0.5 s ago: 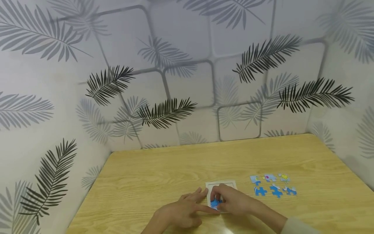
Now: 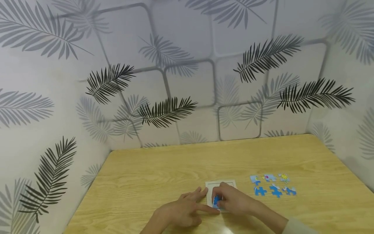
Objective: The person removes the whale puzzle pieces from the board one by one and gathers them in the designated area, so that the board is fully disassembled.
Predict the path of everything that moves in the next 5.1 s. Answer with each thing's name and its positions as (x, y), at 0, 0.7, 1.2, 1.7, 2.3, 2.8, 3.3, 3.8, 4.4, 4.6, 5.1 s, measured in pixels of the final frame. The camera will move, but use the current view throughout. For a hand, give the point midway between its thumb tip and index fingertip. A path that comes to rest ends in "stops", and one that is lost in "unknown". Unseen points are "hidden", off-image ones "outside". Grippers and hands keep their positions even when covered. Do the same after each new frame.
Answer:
blue puzzle corner piece: (216, 202) (235, 192) (260, 201) (263, 203) stops
blue whale belly puzzle piece: hidden (224, 203) (224, 203) (224, 203) (224, 203) (224, 203) (223, 203) (224, 202) (247, 196) (260, 197) (279, 204)
right hand: (214, 198) (230, 185) (253, 191) (255, 194) (256, 196) (237, 187) (221, 197) (220, 197) (242, 187) (255, 188) (272, 195)

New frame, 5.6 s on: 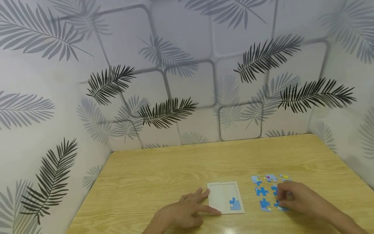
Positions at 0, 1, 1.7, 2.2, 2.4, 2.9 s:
light blue puzzle corner piece: (235, 205) (235, 205) (242, 203) (281, 200) (292, 201) (301, 207)
right hand: (271, 195) (229, 199) (236, 194) (270, 189) (280, 189) (291, 195)

